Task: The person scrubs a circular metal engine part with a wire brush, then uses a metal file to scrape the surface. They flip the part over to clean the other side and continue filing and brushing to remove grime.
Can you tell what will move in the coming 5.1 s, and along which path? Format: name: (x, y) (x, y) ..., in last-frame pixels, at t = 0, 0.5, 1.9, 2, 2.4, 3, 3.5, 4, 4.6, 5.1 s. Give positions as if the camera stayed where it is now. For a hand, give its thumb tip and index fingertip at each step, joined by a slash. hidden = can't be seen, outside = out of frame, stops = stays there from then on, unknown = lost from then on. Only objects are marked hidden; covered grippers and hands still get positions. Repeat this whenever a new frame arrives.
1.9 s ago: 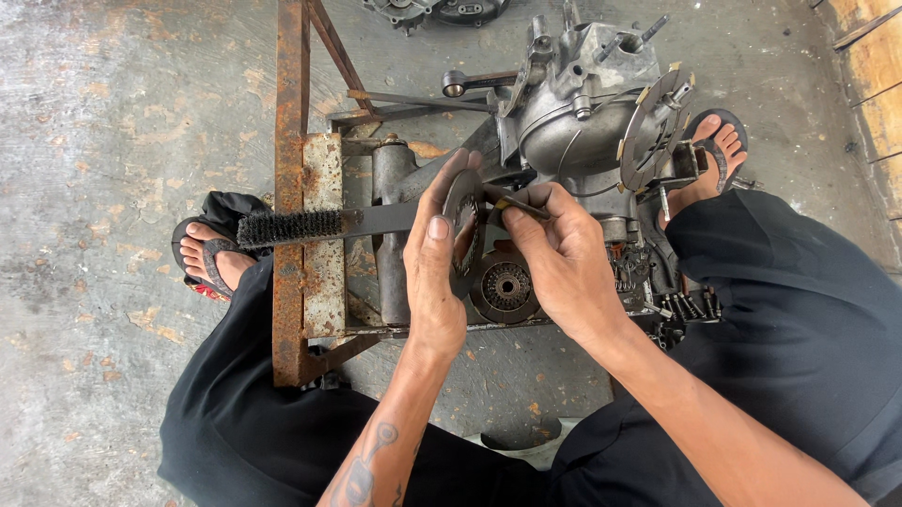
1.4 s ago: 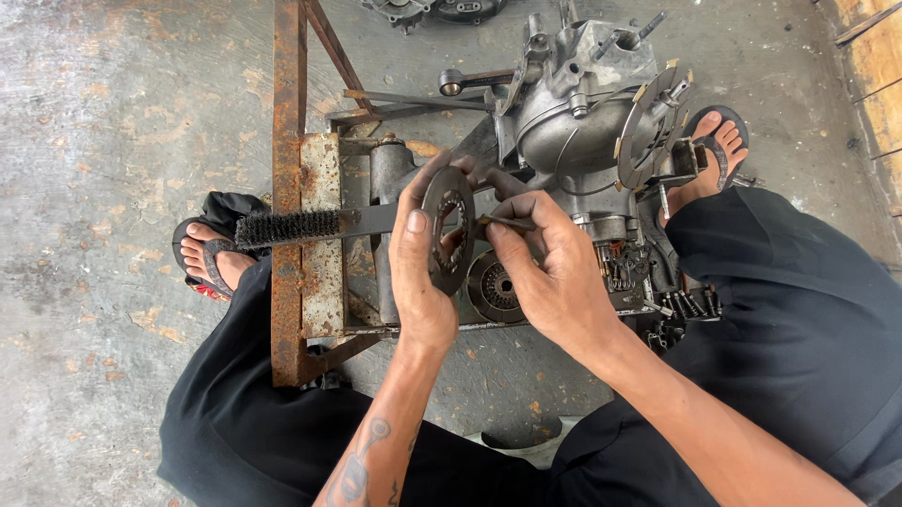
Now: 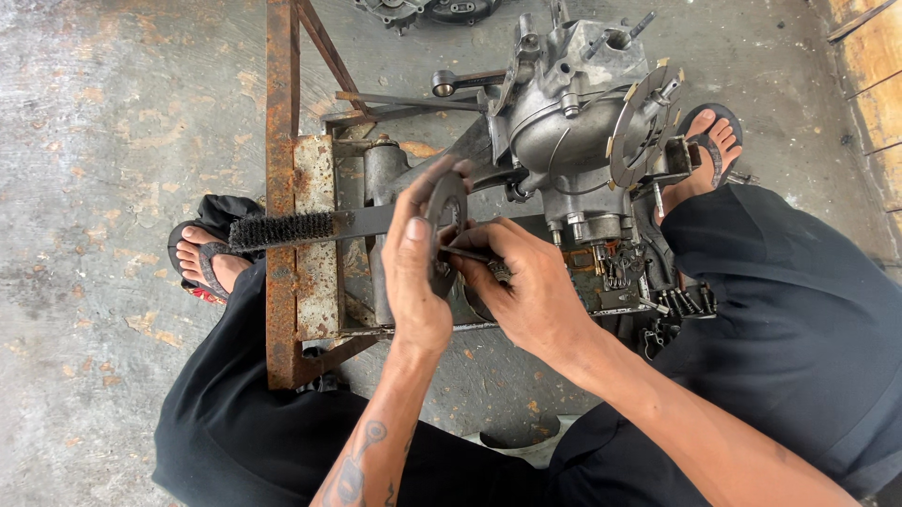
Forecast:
toothed metal clutch plate ring: (445, 234) (427, 228) (446, 235) (444, 235) (436, 235) (440, 236) (440, 233) (442, 232) (449, 233) (432, 231)
small flat metal file: (467, 253) (492, 224) (492, 230) (485, 240) (470, 255) stops
left hand: (418, 229)/(450, 162) (393, 221)/(420, 155) (415, 225)/(440, 161) (416, 226)/(440, 161) (407, 225)/(431, 156) (406, 231)/(439, 160) (413, 224)/(441, 158) (416, 222)/(443, 158) (425, 229)/(453, 165) (402, 227)/(428, 159)
right hand: (454, 256)/(452, 244) (492, 241)/(474, 234) (487, 233)/(474, 225) (469, 247)/(465, 236) (454, 261)/(457, 243) (462, 261)/(457, 246) (457, 261)/(452, 247) (457, 262)/(457, 247) (454, 265)/(452, 253) (452, 265)/(452, 253)

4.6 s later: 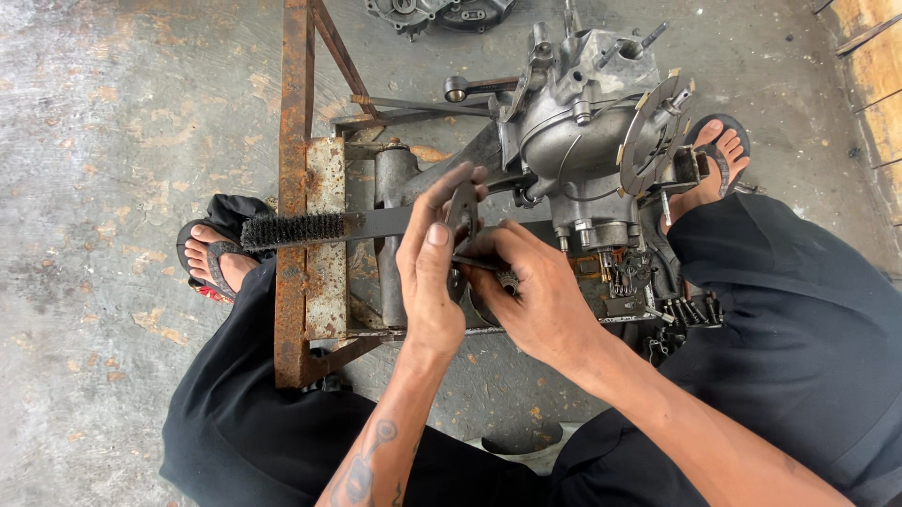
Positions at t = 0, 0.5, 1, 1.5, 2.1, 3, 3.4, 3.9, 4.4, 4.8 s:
toothed metal clutch plate ring: (461, 235) (443, 233) (462, 237) (442, 233) (462, 237) (449, 236) (421, 226) (459, 238) (456, 238) (464, 237)
left hand: (438, 231)/(465, 169) (415, 228)/(440, 162) (441, 233)/(468, 170) (410, 232)/(439, 157) (437, 238)/(465, 170) (422, 229)/(446, 162) (386, 223)/(415, 150) (432, 237)/(461, 170) (434, 231)/(457, 165) (442, 233)/(469, 167)

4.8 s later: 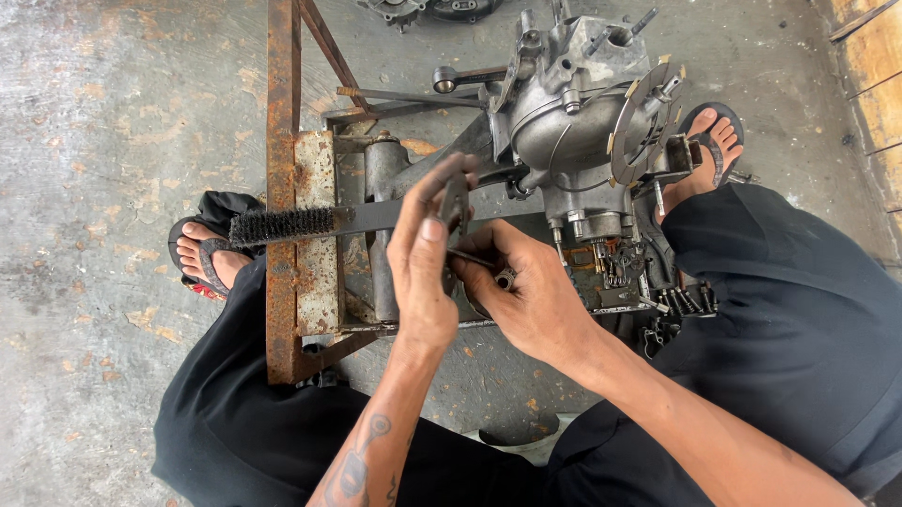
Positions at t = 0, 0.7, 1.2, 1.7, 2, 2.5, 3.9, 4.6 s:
small flat metal file: (472, 258) (486, 234) (506, 215) (500, 220) (494, 227) (485, 239) (473, 252) (472, 256)
left hand: (430, 225)/(457, 159) (411, 227)/(429, 152) (422, 223)/(445, 144) (425, 216)/(456, 150) (421, 215)/(452, 155) (413, 215)/(441, 156) (413, 219)/(436, 155) (431, 221)/(457, 162)
right hand: (456, 258)/(454, 252) (473, 240)/(462, 241) (494, 219)/(486, 221) (488, 226)/(481, 223) (477, 232)/(470, 227) (479, 243)/(468, 235) (455, 251)/(455, 247) (454, 258)/(454, 247)

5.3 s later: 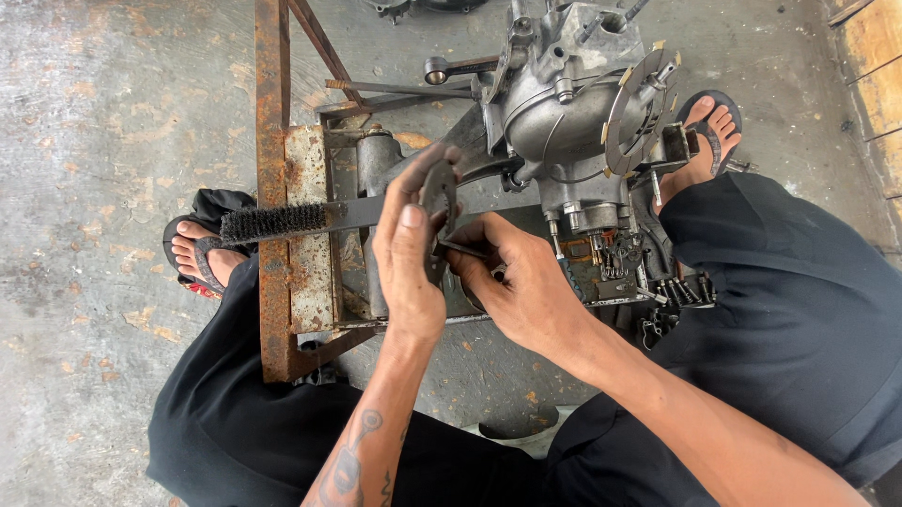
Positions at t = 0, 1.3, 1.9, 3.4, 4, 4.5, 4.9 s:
toothed metal clutch plate ring: (438, 223) (431, 220) (446, 219) (441, 223) (458, 222) (429, 220) (426, 222)
small flat metal file: (465, 248) (487, 222) (493, 220) (475, 243) (474, 242) (475, 241) (491, 223)
left hand: (411, 211)/(438, 146) (384, 219)/(415, 140) (412, 211)/(449, 144) (416, 214)/(441, 151) (432, 224)/(463, 161) (392, 218)/(430, 148) (386, 212)/(414, 146)
right hand: (451, 251)/(446, 245) (477, 230)/(466, 228) (476, 222)/(467, 219) (460, 241)/(460, 235) (459, 243)/(462, 235) (458, 244)/(463, 240) (481, 229)/(465, 226)

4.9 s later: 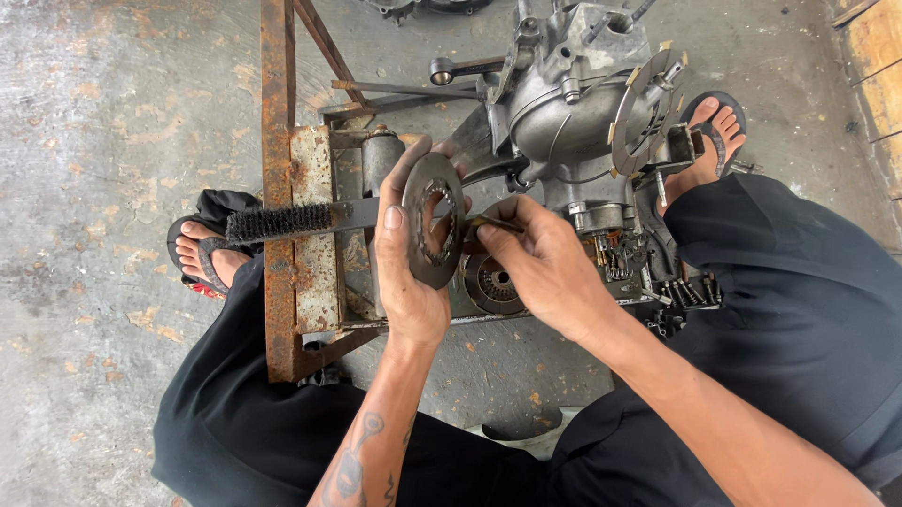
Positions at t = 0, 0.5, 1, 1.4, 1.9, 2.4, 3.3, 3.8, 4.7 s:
toothed metal clutch plate ring: (434, 221) (466, 237) (462, 230) (456, 229) (443, 225) (432, 222) (440, 225) (438, 223) (455, 224)
small flat metal file: (498, 223) (517, 205) (491, 231) (475, 245) (476, 244) (474, 249) stops
left hand: (395, 212)/(422, 145) (421, 214)/(464, 155) (431, 205)/(466, 154) (429, 211)/(460, 157) (408, 210)/(442, 149) (397, 214)/(427, 150) (410, 215)/(438, 151) (408, 214)/(436, 149) (429, 211)/(451, 155)
right hand: (487, 229)/(472, 226) (504, 208)/(498, 202) (481, 235)/(478, 226) (459, 246)/(464, 238) (465, 246)/(467, 240) (462, 255)/(459, 248) stops

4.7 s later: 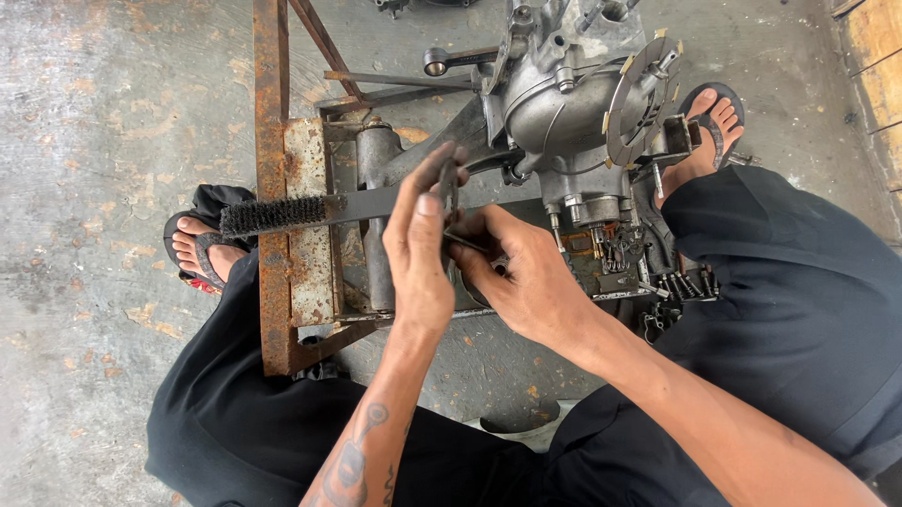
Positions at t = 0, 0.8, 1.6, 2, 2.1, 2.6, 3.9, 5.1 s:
toothed metal clutch plate ring: (448, 214) (433, 217) (443, 218) (442, 218) (440, 222) (450, 225) (459, 191) (430, 197)
small flat metal file: (468, 242) (482, 226) (494, 216) (497, 215) (487, 222) (468, 240) (515, 196) (494, 254)
left hand: (422, 200)/(443, 144) (398, 213)/(426, 141) (406, 202)/(430, 138) (401, 202)/(432, 140) (397, 202)/(433, 145) (421, 207)/(448, 153) (436, 179)/(438, 181) (374, 182)/(406, 182)
right hand: (455, 246)/(451, 237) (476, 234)/(461, 229) (482, 222)/(470, 217) (484, 219)/(472, 211) (476, 228)/(467, 222) (457, 247)/(455, 236) (503, 201)/(496, 201) (502, 263)/(500, 240)

